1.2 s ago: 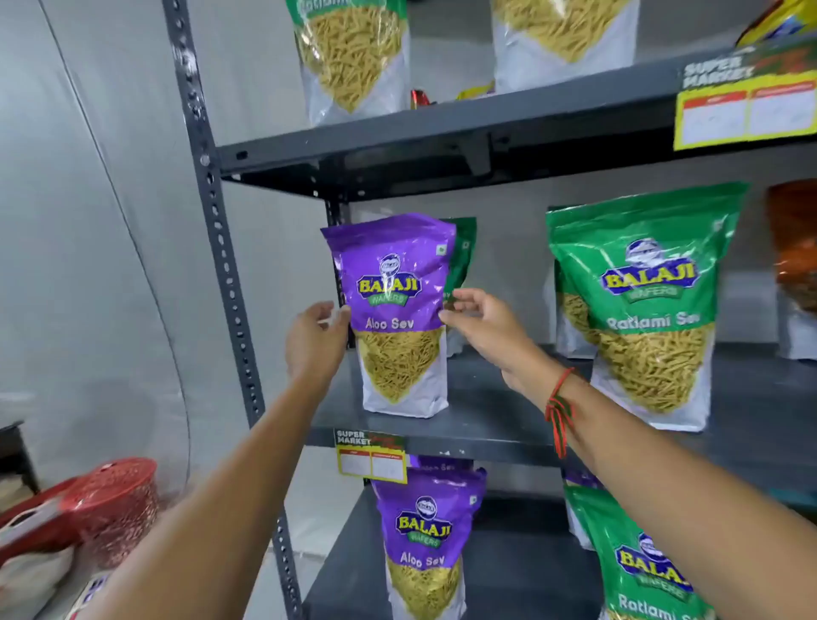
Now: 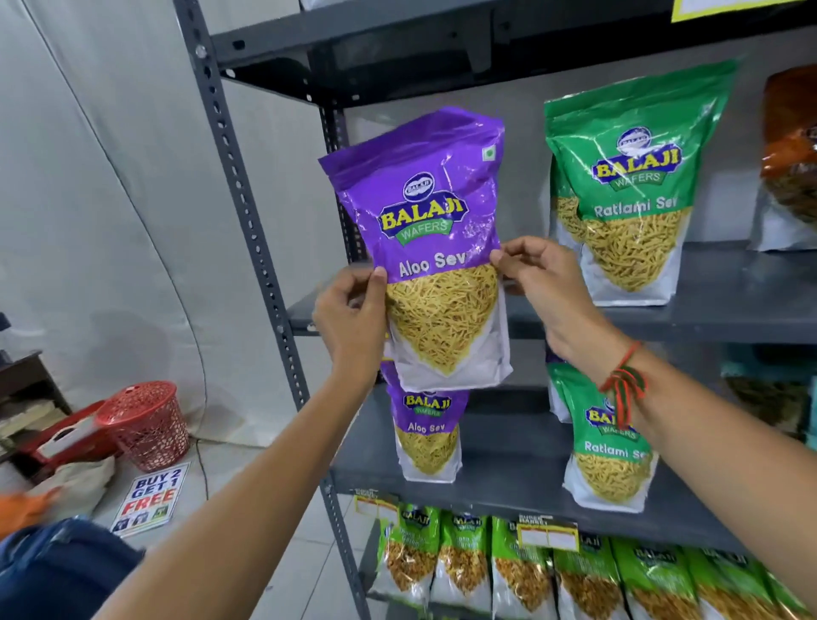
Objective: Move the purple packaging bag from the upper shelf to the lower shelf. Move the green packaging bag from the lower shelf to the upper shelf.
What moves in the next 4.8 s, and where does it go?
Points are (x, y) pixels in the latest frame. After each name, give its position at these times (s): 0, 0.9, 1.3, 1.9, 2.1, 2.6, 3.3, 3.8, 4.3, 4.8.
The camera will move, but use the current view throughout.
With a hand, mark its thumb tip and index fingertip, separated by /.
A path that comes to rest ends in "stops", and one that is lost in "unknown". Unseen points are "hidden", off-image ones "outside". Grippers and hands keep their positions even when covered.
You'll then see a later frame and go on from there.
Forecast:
purple Balaji Aloo Sev bag: (431, 253) (496, 428) stops
green Balaji Ratlami Sev bag: (613, 441) (613, 441) (613, 441) (613, 441) (616, 435) (634, 455) (475, 261) (431, 211) (433, 217) (415, 215)
left hand: (379, 271)/(385, 275) (463, 437)/(461, 439) (467, 437)/(462, 439) (582, 442)/(568, 437) (587, 433)/(584, 443) (596, 453)/(593, 462) (419, 266)/(425, 274) (386, 210)/(389, 213) (430, 277)/(395, 252) (419, 284)/(391, 267)
right hand: (492, 256)/(493, 258) (541, 435)/(532, 431) (538, 436)/(533, 431) (669, 457)/(676, 447) (660, 456)/(653, 448) (689, 475)/(683, 475) (541, 281)/(545, 284) (483, 223)/(482, 225) (462, 280)/(474, 246) (435, 290)/(444, 251)

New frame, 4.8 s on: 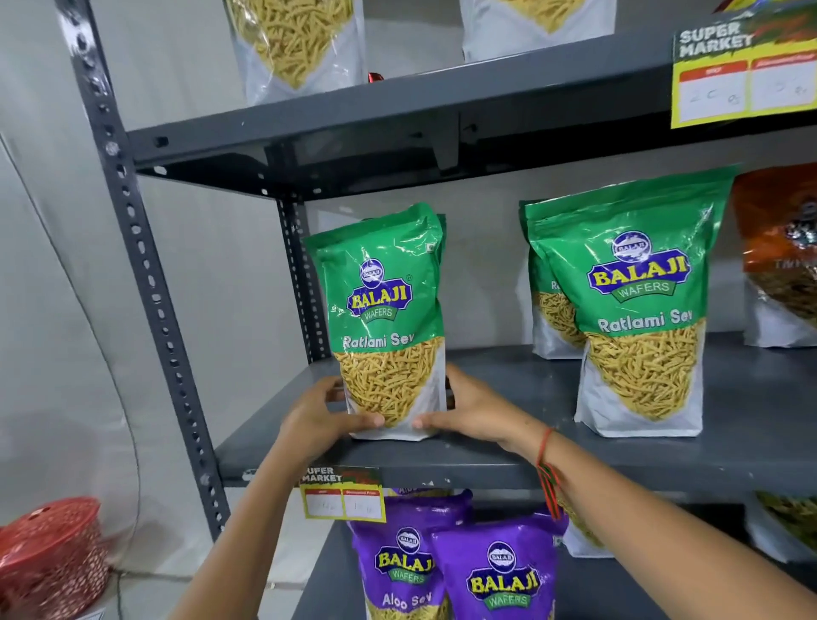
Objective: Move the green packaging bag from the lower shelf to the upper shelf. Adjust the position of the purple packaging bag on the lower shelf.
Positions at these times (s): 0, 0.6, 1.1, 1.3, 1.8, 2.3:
purple Balaji Aloo Sev bag: (502, 588) (502, 588) (502, 588) (498, 602) (541, 600) (649, 593)
left hand: (390, 420)/(356, 387) (369, 427)/(339, 402) outside outside outside outside
right hand: (411, 424)/(419, 367) (435, 421)/(458, 361) outside/(568, 597) outside outside outside

